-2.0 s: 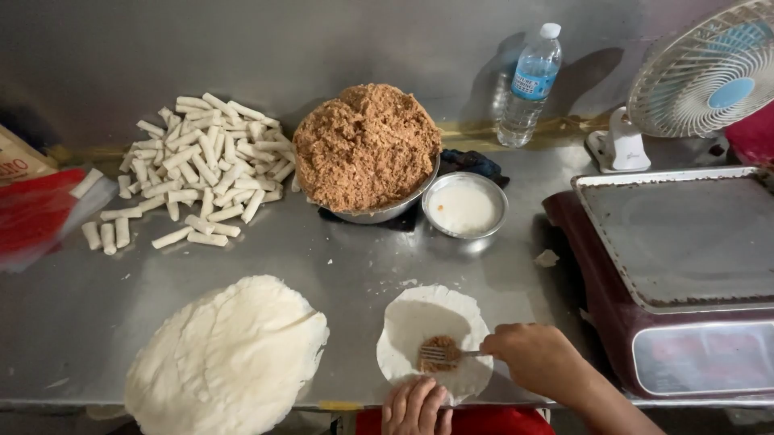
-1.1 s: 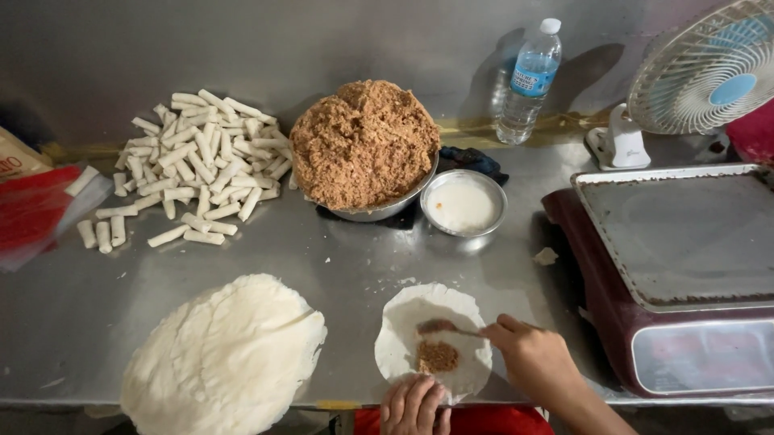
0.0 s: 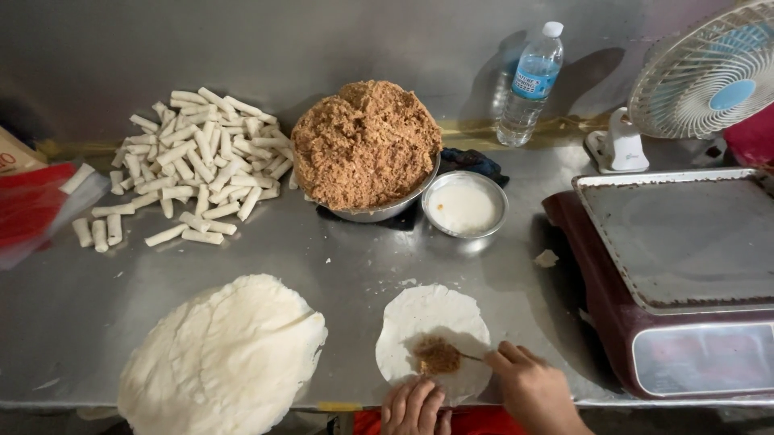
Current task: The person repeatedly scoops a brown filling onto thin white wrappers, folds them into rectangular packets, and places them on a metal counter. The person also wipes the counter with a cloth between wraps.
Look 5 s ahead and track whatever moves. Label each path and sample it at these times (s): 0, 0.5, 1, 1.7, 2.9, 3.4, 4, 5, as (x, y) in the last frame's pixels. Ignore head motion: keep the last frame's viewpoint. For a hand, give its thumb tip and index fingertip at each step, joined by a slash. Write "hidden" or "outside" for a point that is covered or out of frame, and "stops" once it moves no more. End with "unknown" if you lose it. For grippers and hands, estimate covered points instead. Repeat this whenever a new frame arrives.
metal fork: (464, 355) (447, 312) (411, 204) (420, 207) stops
thin white spring roll wrapper: (433, 343) (429, 347) (427, 355) (425, 361) (428, 334) (430, 340) (419, 340) (425, 332)
left hand: (445, 409)/(442, 393) (452, 409)/(445, 388) (446, 416)/(440, 394) (449, 425)/(444, 397) (422, 362)/(427, 340) (444, 369)/(444, 354) (408, 369)/(405, 374) (421, 348)/(416, 346)
right hand: (508, 378)/(494, 369) (486, 284)/(465, 277) (421, 227)/(404, 208) (611, 179)/(614, 155) (434, 363)/(423, 353) (489, 375)/(475, 336) (453, 385)/(435, 344) (434, 339)/(427, 343)

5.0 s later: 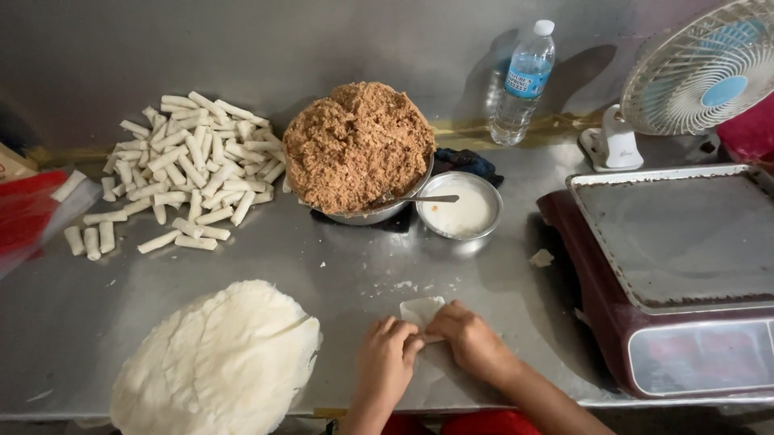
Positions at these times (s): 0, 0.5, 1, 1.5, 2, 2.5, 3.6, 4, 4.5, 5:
thin white spring roll wrapper: (422, 320) (421, 318) (425, 315) (420, 297) (420, 336) (262, 138) stops
thin white spring roll wrapper: hidden hidden hidden hidden hidden hidden (439, 357) (406, 306) (411, 336) (419, 341)
left hand: (419, 339)/(415, 337) (408, 334)/(419, 332) (414, 324)/(417, 315) (409, 307)/(410, 287) (430, 340)/(423, 313) (250, 253)/(175, 229) (407, 358)/(405, 346) (380, 358)/(411, 336) (445, 405)/(429, 355) (449, 414)/(436, 365)
right hand: (432, 329)/(425, 334) (435, 333)/(427, 316) (438, 321)/(432, 309) (439, 307)/(425, 286) (444, 330)/(427, 321) (470, 331)/(462, 338) (455, 309)/(461, 319) (469, 236)/(460, 225) (410, 317)/(403, 281) (433, 213)/(418, 187)

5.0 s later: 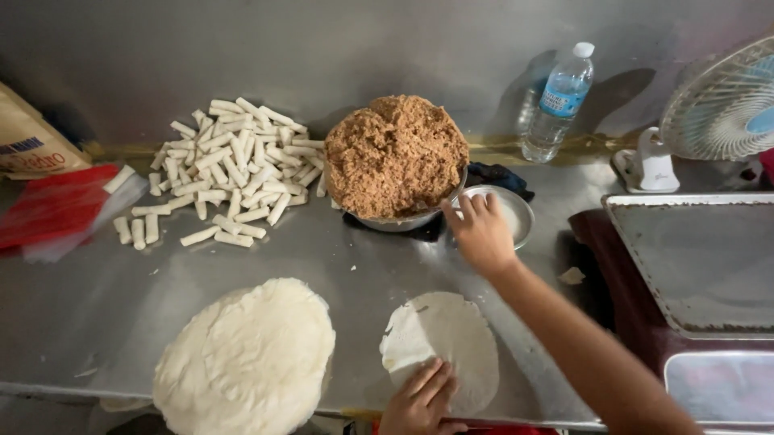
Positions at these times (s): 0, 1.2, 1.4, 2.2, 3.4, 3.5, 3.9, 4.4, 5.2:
metal fork: (435, 209) (437, 205) (440, 205) (501, 360) (473, 353) (466, 342) (469, 332) (439, 203) (450, 210)
left hand: (467, 429)/(455, 379) (452, 413)/(456, 396) (452, 406)/(454, 395) (445, 385)/(434, 348) (450, 395)/(397, 335) (451, 396)/(398, 336) (461, 403)/(414, 332) (441, 398)/(436, 396) (426, 393)/(436, 344)
right hand: (458, 225)/(444, 199) (467, 207)/(452, 213) (469, 203)/(450, 214) (551, 348)/(525, 358) (505, 366)/(491, 361) (500, 363)/(493, 355) (508, 357)/(493, 350) (445, 217)/(438, 213) (449, 379)/(434, 350)

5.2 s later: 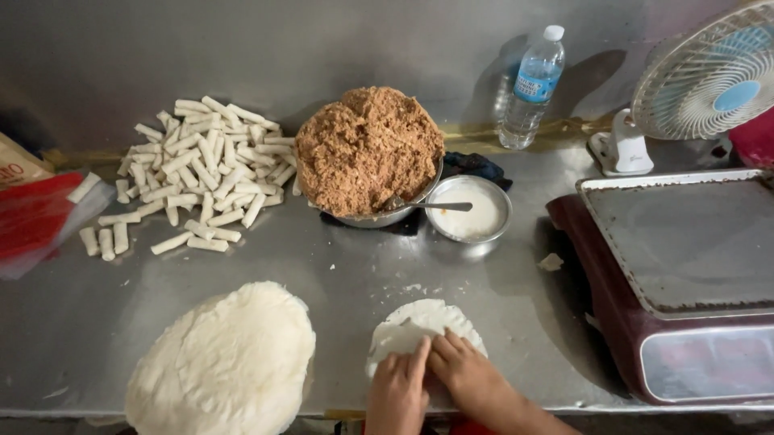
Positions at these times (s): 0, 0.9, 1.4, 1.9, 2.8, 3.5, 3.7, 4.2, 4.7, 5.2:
thin white spring roll wrapper: (426, 341) (428, 351) (415, 350) (425, 345) (426, 340) (425, 353) (428, 358) (425, 346) (422, 339) (421, 339)
left hand: (416, 387)/(424, 338) (447, 379)/(444, 371) (398, 384)/(389, 388) (433, 377)/(426, 383) (425, 363)/(420, 356) (429, 370)/(428, 367) (428, 368)/(425, 366) (418, 358)/(420, 360) (414, 357)/(413, 351) (408, 352)/(412, 342)
right hand: (437, 372)/(422, 344) (490, 386)/(477, 361) (412, 418)/(415, 371) (439, 373)/(442, 385) (468, 241)/(456, 238) (443, 355)/(409, 343) (432, 353)/(402, 345) (437, 355)/(439, 361) (437, 357)/(433, 343) (435, 351)/(431, 333)

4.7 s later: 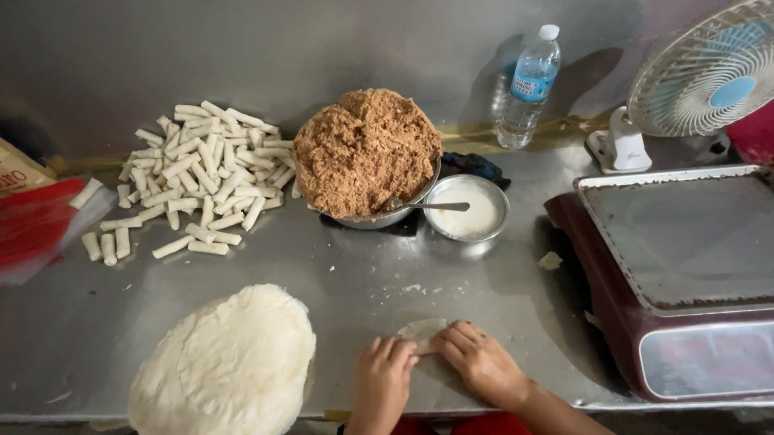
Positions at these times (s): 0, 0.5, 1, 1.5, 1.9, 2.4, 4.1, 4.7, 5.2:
thin white spring roll wrapper: (422, 340) (421, 340) (417, 325) (419, 345) (424, 370) (437, 369) (251, 154) stops
small metal bowl of white paste: (466, 209) (466, 209) (466, 209) (466, 209) (466, 209) (459, 208) (513, 265) stops
left hand: (415, 357)/(414, 352) (409, 353)/(413, 342) (407, 341)/(408, 321) (422, 351)/(415, 338) (430, 378)/(409, 339) (430, 375)/(418, 351) (280, 275)/(201, 242) (354, 254)/(360, 248) (413, 241)/(411, 239)
right hand: (438, 357)/(433, 344) (436, 351)/(431, 333) (440, 338)/(427, 318) (435, 350)/(413, 328) (439, 374)/(417, 363) (473, 244)/(465, 240) (485, 343)/(477, 343) (575, 326)/(583, 307) (550, 368)/(547, 349)

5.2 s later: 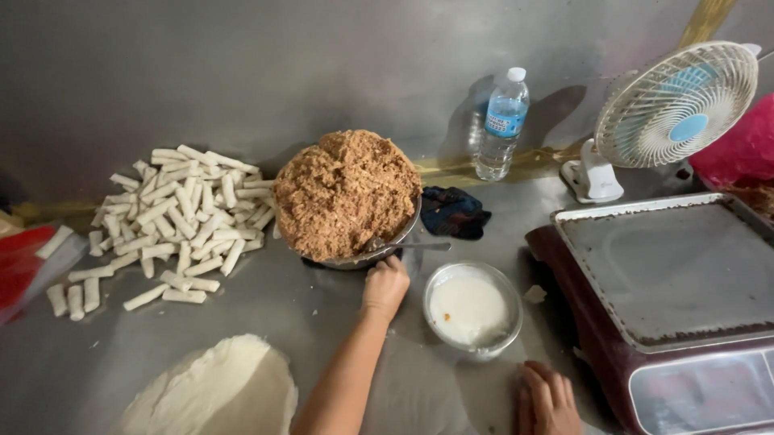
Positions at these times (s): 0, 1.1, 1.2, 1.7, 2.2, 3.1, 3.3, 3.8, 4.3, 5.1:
large metal bowl of brown filling: (348, 199) (348, 199) (348, 199) (335, 206) (345, 222) (368, 226) (368, 226) (371, 221) (369, 222) (361, 225)
black cloth pad: (377, 262) (366, 269) (368, 265) (372, 270) (388, 291) (407, 302) (407, 302) (407, 302) (340, 297) (403, 296)
left hand: (391, 268)/(389, 265) (378, 274)/(381, 274) (381, 276)/(384, 275) (386, 288)/(381, 290) (405, 312)/(398, 315) (458, 355)/(441, 329) (344, 333)/(351, 331) (336, 281)/(316, 261) (329, 299)/(326, 307) (340, 381)/(305, 350)
right hand: (527, 388)/(522, 369) (508, 381)/(525, 344) (514, 406)/(523, 372) (494, 419)/(508, 392) (488, 421)/(505, 392) (528, 373)/(536, 346) (520, 354)/(517, 342) (424, 293)/(419, 291) (420, 270)/(411, 280) (472, 317)/(489, 295)

